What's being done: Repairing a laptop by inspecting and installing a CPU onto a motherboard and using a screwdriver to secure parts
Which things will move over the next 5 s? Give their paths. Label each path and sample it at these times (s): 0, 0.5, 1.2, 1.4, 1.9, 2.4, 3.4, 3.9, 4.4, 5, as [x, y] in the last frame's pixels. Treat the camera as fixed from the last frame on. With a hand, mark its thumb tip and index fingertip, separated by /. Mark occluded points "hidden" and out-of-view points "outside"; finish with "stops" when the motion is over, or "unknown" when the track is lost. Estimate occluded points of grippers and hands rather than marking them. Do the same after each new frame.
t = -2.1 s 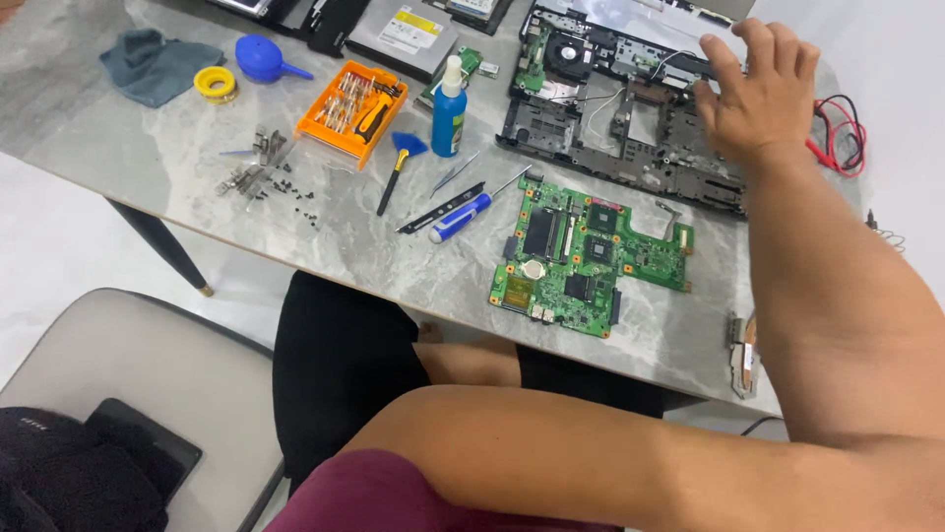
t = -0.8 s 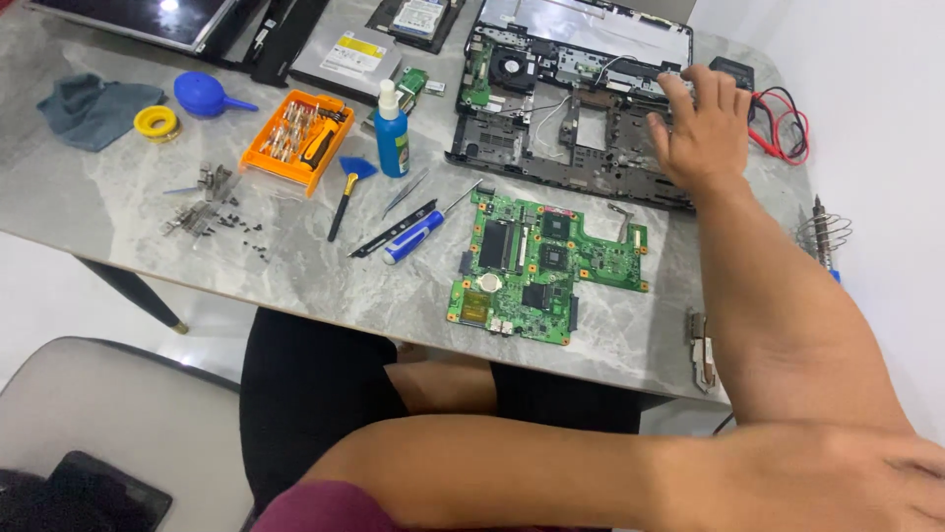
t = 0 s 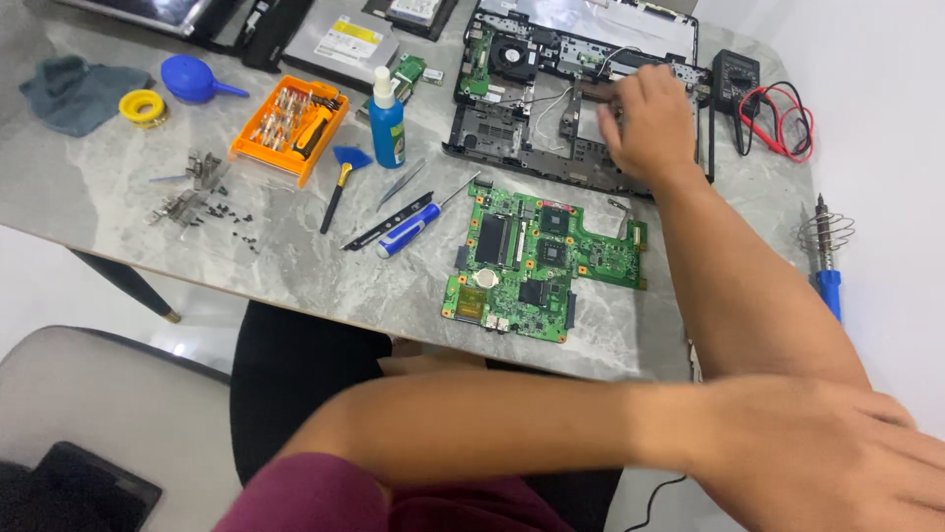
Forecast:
blue-handled screwdriver: [425, 217] [425, 217] [425, 217] [425, 217] [425, 217] [425, 217] [425, 217] [425, 217] [425, 217] [568, 100]
left hand: [883, 526]/[913, 529] [567, 172]/[583, 134] [534, 190]/[536, 146] [553, 205]/[561, 163] [548, 209]/[552, 204] [547, 210]/[547, 201] [564, 209]/[575, 201] [556, 209]/[565, 211] [612, 268]/[624, 242] [600, 250]/[610, 203]
right hand: [600, 108]/[618, 101] [600, 98]/[608, 73] [642, 90]/[658, 41] [613, 161]/[610, 123] [559, 262]/[578, 213] [643, 242]/[658, 207] [338, 189]/[322, 174] [199, 180]/[169, 161] [417, 172]/[411, 168] [557, 79]/[579, 70]

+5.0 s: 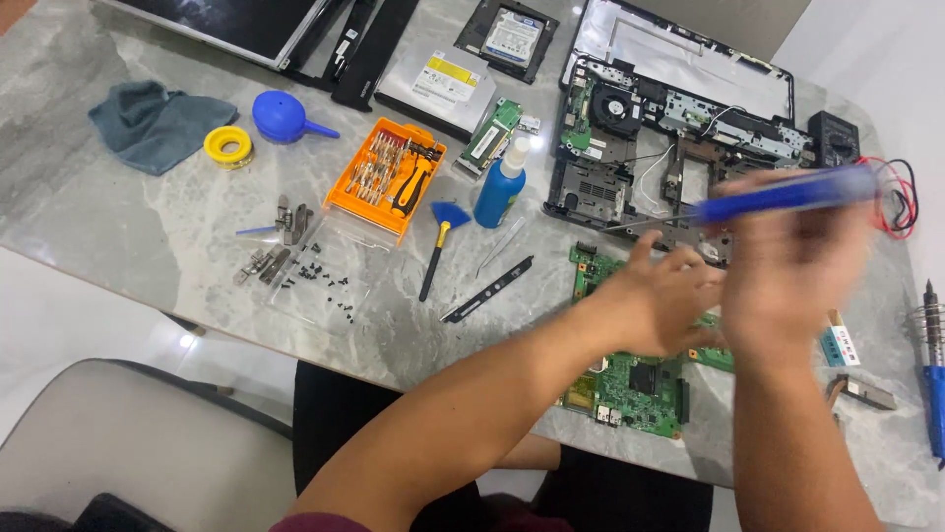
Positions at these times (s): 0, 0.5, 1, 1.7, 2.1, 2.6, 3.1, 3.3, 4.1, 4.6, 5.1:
blue-handled screwdriver: [746, 204] [862, 250] [773, 278] [804, 202] [722, 222] [711, 222] [713, 219] [718, 219] [737, 227] [786, 235] [775, 238]
left hand: [727, 345]/[731, 289] [697, 282]/[707, 256] [734, 275]/[747, 246] [707, 226]/[702, 224] [677, 198]/[661, 200] [687, 207]/[678, 208] [685, 204]/[672, 205] [688, 209]/[677, 211] [706, 224]/[690, 227] [707, 242]/[691, 257] [665, 285]/[668, 271]
right hand: [756, 192]/[780, 182] [922, 259]/[902, 251] [799, 287]/[835, 280] [849, 206]/[906, 189] [762, 227]/[782, 218] [750, 228]/[762, 220] [755, 224]/[766, 213] [761, 221]/[774, 210] [767, 217]/[797, 210] [816, 215]/[899, 207] [782, 224]/[896, 201]

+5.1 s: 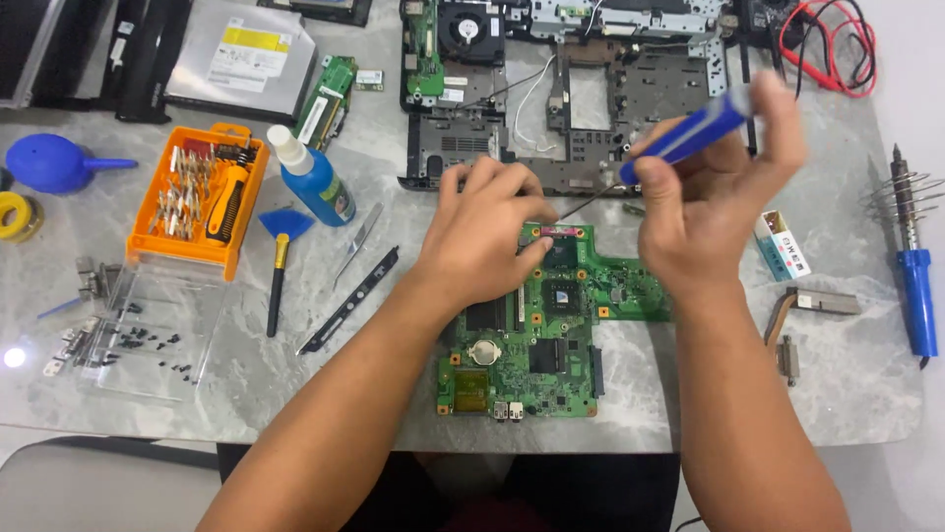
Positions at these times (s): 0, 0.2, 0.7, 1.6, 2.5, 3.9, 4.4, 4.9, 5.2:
blue-handled screwdriver: [650, 163] [624, 169] [618, 170] [593, 165] [590, 169] [627, 153] [681, 139] [558, 140] [545, 149]
left hand: [548, 244]/[552, 225] [549, 246]/[549, 231] [547, 246]/[549, 228] [546, 244]/[546, 226] [542, 245]/[544, 229] [527, 230]/[582, 189] [565, 200]/[574, 209] [470, 127]/[461, 122] [472, 129]/[463, 123]
right hand: [640, 149]/[758, 90] [617, 173]/[694, 110] [602, 175]/[680, 120] [623, 131]/[657, 98] [596, 167]/[636, 119] [650, 126]/[727, 82] [754, 100]/[830, 85] [627, 141]/[679, 122] [606, 151]/[656, 127]

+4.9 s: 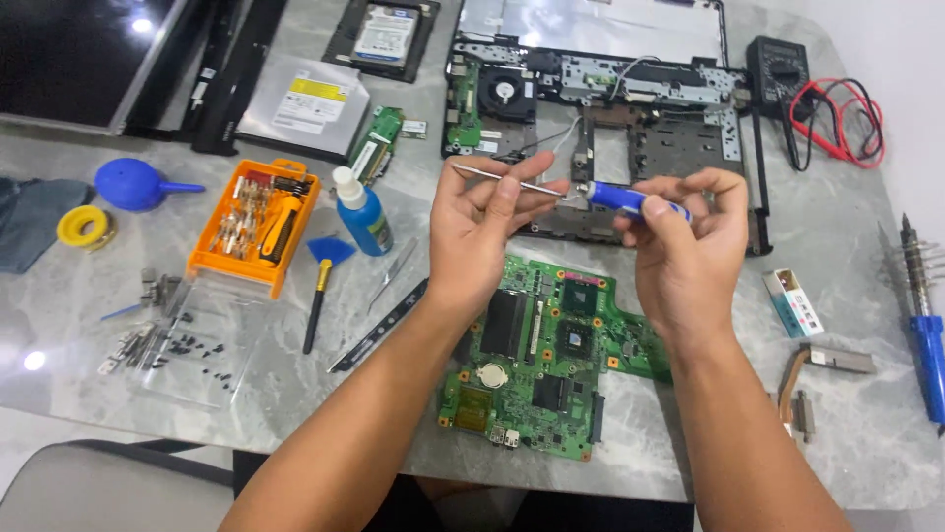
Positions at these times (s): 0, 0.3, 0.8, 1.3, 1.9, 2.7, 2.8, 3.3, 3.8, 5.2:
blue-handled screwdriver: [588, 192] [576, 199] [574, 201] [565, 217] [578, 212] [548, 251] [558, 239] [555, 234] [557, 238] [600, 212]
left hand: [511, 177]/[503, 172] [512, 179]/[504, 173] [518, 181]/[508, 172] [522, 183]/[515, 179] [497, 167]/[497, 115] [421, 159]/[459, 143] [416, 161]/[470, 142] [477, 173]/[487, 165] [481, 176]/[491, 174] [600, 262]/[597, 191]
right hand: [651, 197]/[698, 183] [631, 205]/[677, 186] [628, 208]/[668, 191] [579, 241]/[580, 211] [582, 241]/[596, 204] [543, 270]/[562, 249] [563, 260]/[579, 236] [564, 251]/[565, 235] [565, 259]/[566, 246] [607, 224]/[609, 212]

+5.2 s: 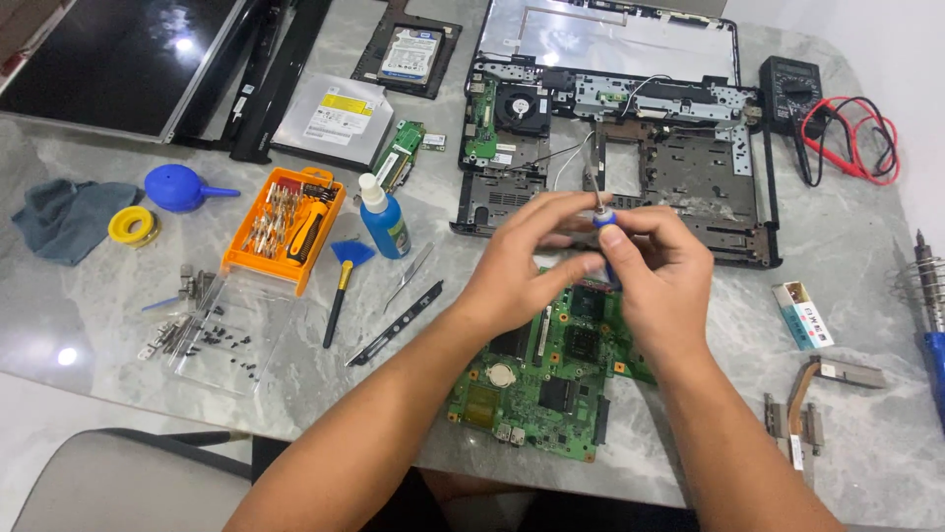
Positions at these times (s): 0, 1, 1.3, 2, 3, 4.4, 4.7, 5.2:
blue-handled screwdriver: [604, 216] [285, 310] [299, 305] [311, 305] [324, 307] stops
heatsink with copper heat pipe: [797, 403] [797, 403] [797, 403] [797, 403] [797, 403] [622, 286] [603, 300] [592, 318]
left hand: [603, 263]/[601, 196] [279, 343]/[271, 314] [296, 340]/[288, 320] [323, 340]/[291, 296] [598, 317]/[619, 294] [545, 278]/[564, 256] [522, 262]/[570, 226] [559, 337]/[595, 252]
right hand: [611, 228]/[613, 218] [603, 234]/[605, 227] [611, 229]/[611, 222] [608, 253]/[607, 247] [782, 528]/[833, 447] [599, 381]/[603, 269] [588, 380]/[597, 269] [584, 392]/[596, 282]

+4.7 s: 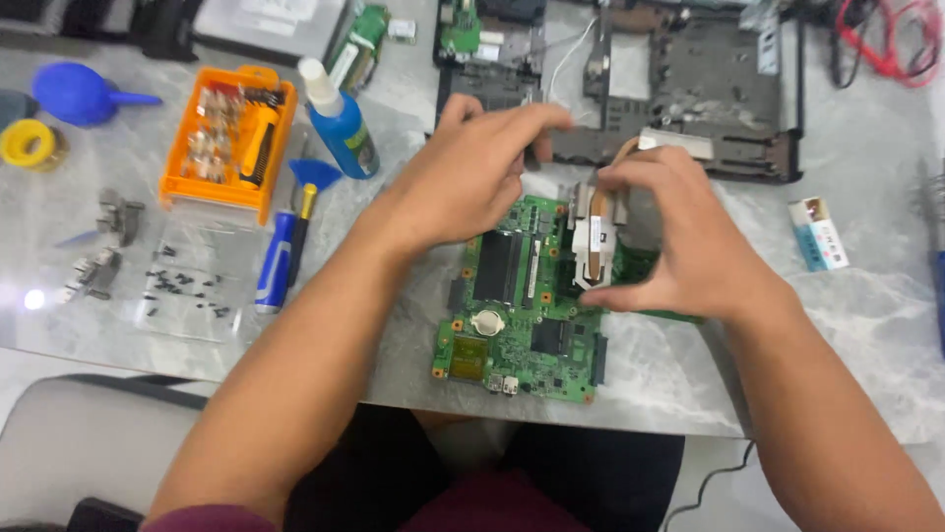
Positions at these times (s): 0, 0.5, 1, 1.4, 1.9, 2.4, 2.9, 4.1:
heatsink with copper heat pipe: [598, 219] [587, 230] [584, 234] [584, 235] stops
left hand: [511, 174]/[569, 127] [552, 261]/[597, 160] [554, 247]/[598, 166] [557, 241]/[598, 167] [558, 255]/[598, 180] [556, 253]/[600, 172] [557, 251]/[600, 171] [549, 253]/[598, 170]
right hand: [584, 305]/[598, 181] [577, 318]/[595, 196] [572, 324]/[580, 203] [573, 324]/[583, 204] [572, 322]/[584, 208] [606, 290]/[606, 202] [607, 278]/[604, 203] [612, 265]/[618, 183]

